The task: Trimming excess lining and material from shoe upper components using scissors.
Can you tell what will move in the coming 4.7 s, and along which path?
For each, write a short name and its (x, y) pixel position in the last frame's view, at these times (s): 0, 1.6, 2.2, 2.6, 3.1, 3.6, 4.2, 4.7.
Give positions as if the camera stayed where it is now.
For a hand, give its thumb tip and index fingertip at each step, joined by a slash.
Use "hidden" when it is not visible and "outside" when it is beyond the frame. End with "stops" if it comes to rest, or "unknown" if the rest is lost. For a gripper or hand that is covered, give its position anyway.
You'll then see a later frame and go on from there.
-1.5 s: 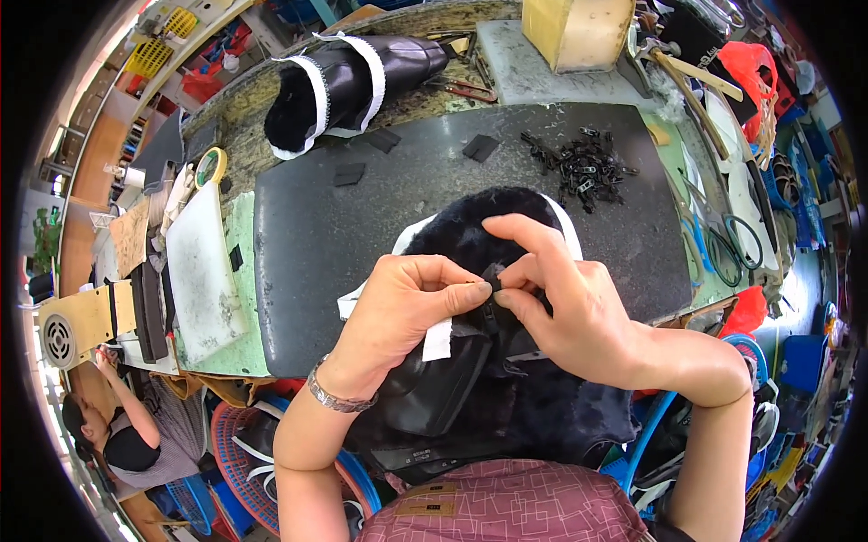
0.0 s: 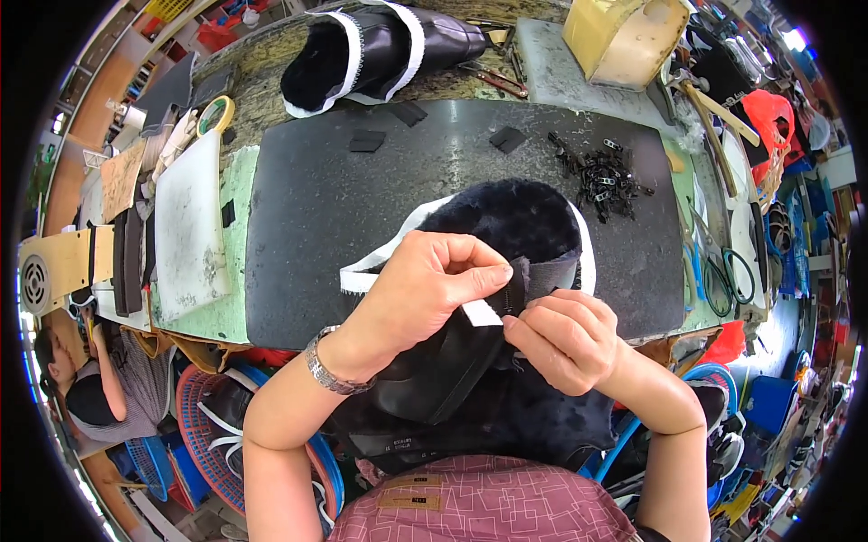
black fur-lined boot upper with white trim: (475, 291) (405, 267) (498, 265) (495, 274) (499, 275) (504, 275) (489, 280) (179, 158)
green-handled scissors: (717, 264) (717, 264) (739, 250) (657, 286) (665, 281) (621, 288) (634, 254) (728, 247)
left hand: (507, 274)/(506, 278) (313, 304)/(322, 287) (520, 260)/(508, 255) (529, 276)/(517, 267) (516, 268)/(506, 261) (530, 265)/(523, 259) (482, 224)/(459, 164) (146, 135)/(159, 129)
right hand: (518, 336)/(511, 321) (508, 292)/(539, 201) (739, 278)/(754, 258) (674, 323)/(688, 255) (688, 315)/(702, 263) (637, 323)/(667, 291) (633, 316)/(678, 307) (723, 263)/(741, 256)

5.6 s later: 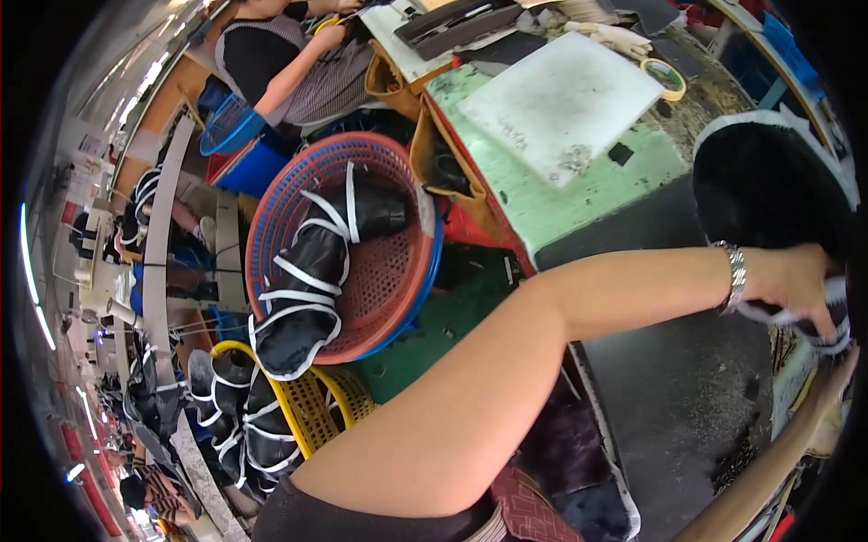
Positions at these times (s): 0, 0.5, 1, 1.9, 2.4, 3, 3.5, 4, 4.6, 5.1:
black fur-lined boot upper with white trim: (770, 203) (292, 319) (353, 298) hidden hidden hidden hidden hidden hidden hidden
nested pair of black boot uppers: (825, 318) (352, 245) (382, 257) hidden hidden hidden hidden hidden hidden hidden
black fur-lined boot upper with white trim: (570, 454) (570, 454) (570, 454) (649, 442) (660, 445) (646, 436) stops
small black zipper slider: hidden hidden hidden hidden (716, 462) (669, 476) (673, 477) (685, 480) hidden hidden
left hand: (824, 349)/(825, 302) (355, 320)/(351, 279) (418, 345)/(419, 339) (646, 469)/(662, 474) (670, 487)/(679, 471) (674, 467)/(689, 461) (676, 469)/(688, 462) (680, 476)/(682, 470) (687, 485)/(686, 479) (686, 484)/(687, 475)

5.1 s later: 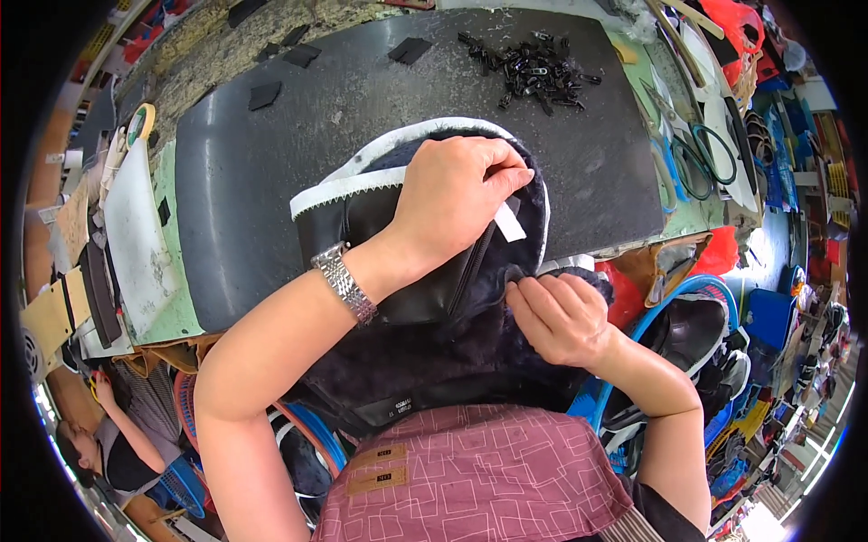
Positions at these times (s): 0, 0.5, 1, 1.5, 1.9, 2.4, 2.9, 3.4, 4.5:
black fur-lined boot upper with white trim: (434, 230) (429, 223) (393, 280) (391, 294) (392, 296) (408, 301) (418, 304) (423, 305) (425, 285)
left hand: (522, 177)/(513, 170) (516, 173)/(507, 169) (386, 172)/(399, 177) (367, 188)/(381, 189) (379, 201)/(396, 201) (396, 224)/(405, 214) (410, 228)/(409, 232) (423, 241)/(419, 248) (430, 256)/(433, 264)
right hand: (523, 300)/(521, 291) (514, 297)/(519, 287) (448, 251)/(456, 214) (424, 263)/(420, 217) (432, 257)/(406, 163) (439, 259)/(405, 166) (454, 270)/(407, 153) (458, 266)/(404, 143) (456, 293)/(410, 209)

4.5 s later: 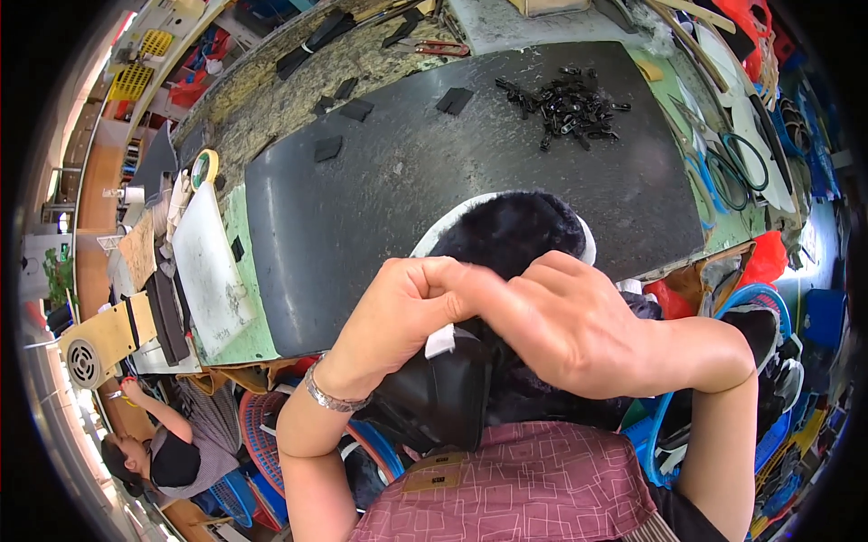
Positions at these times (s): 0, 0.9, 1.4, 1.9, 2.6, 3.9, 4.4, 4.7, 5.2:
black fur-lined boot upper with white trim: (481, 318) (492, 313) (487, 316) (447, 320) (450, 323) (440, 303) (445, 303) (448, 304) (447, 311)
left hand: (485, 293)/(489, 299) (498, 283)/(487, 296) (488, 275)/(481, 287) (444, 268)/(449, 279) (458, 284)/(453, 296) (475, 283)/(475, 296) (491, 289)/(483, 299) (488, 283)/(477, 294) (468, 282)/(461, 293)
right hand: (509, 324)/(465, 258) (631, 324)/(638, 307) (556, 328)/(557, 327) (488, 307)/(457, 243) (488, 315)/(449, 250) (493, 322)/(481, 310) (500, 314)/(497, 283) (521, 325)/(520, 289) (507, 320)/(523, 296)

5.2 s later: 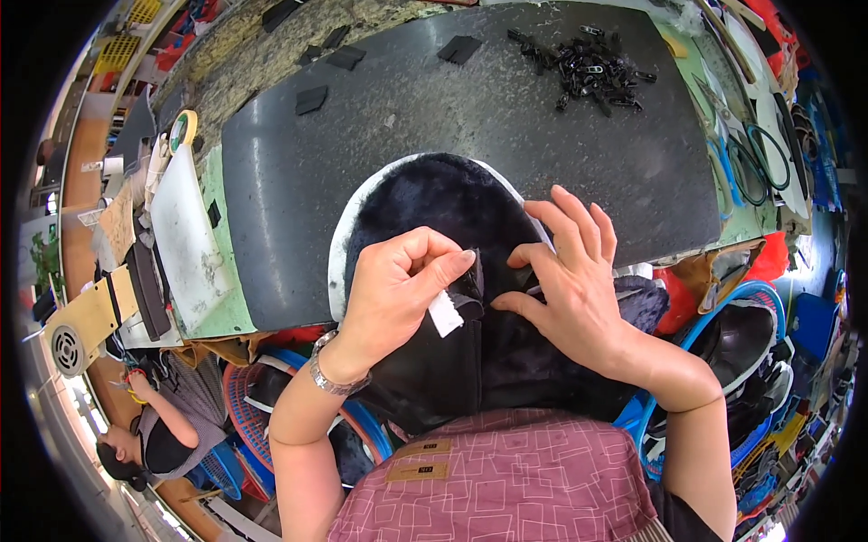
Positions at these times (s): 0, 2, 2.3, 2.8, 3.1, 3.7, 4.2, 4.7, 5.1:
black fur-lined boot upper with white trim: (441, 285) (432, 292) (432, 294) (427, 290) (427, 293) (330, 196) (351, 227) (342, 189) (454, 201)
left hand: (467, 254)/(457, 265) (475, 260)/(472, 279) (486, 273)/(476, 289) (456, 263)/(451, 278) (459, 267)/(455, 274) (281, 267)/(274, 244) (375, 328)/(362, 301) (243, 237)/(225, 205) (536, 194)/(527, 167)
right hand: (506, 297)/(527, 271) (505, 321)/(483, 281) (505, 321)/(500, 310) (497, 346)/(481, 342) (496, 346)/(482, 338) (479, 248)/(492, 201) (423, 201)/(419, 75) (532, 331)/(520, 307) (759, 167)/(762, 146)

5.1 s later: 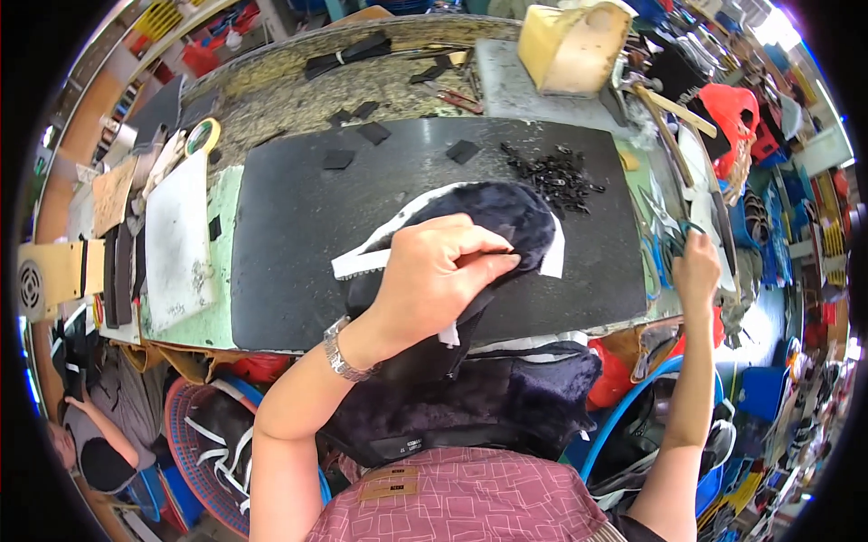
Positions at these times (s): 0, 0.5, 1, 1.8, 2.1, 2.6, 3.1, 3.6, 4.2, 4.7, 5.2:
green-handled scissors: (675, 230) (612, 287) (600, 286) (598, 297) (571, 300) (563, 296) (673, 239) (649, 250) stops
black fur-lined boot upper with white trim: (448, 264) (451, 269) (447, 270) (446, 272) (450, 271) (448, 271) (436, 275) (333, 54) (361, 83) stops
black fur-lined boot upper with white trim: (461, 404) (461, 404) (461, 404) (461, 404) (461, 404) (461, 404) (461, 404) (461, 404) (438, 407) (375, 383) (431, 295)
left hand: (504, 266)/(501, 248) (510, 265)/(509, 249) (504, 264)/(501, 256) (491, 262)/(490, 258) (499, 266)/(498, 256) (502, 265)/(499, 252) (401, 293)/(377, 233) (326, 35)/(327, 49) (352, 424)/(393, 415) (208, 365)/(199, 346) (466, 313)/(500, 252)
right hand: (688, 254)/(692, 236) (636, 317)/(643, 269) (608, 327)/(623, 269) (602, 333)/(619, 291) (579, 339)/(598, 305) (562, 332)/(608, 310) (660, 240)/(675, 273) (605, 347)/(613, 304) (560, 446)/(538, 421) (564, 433)/(560, 412) (538, 236)/(542, 227)

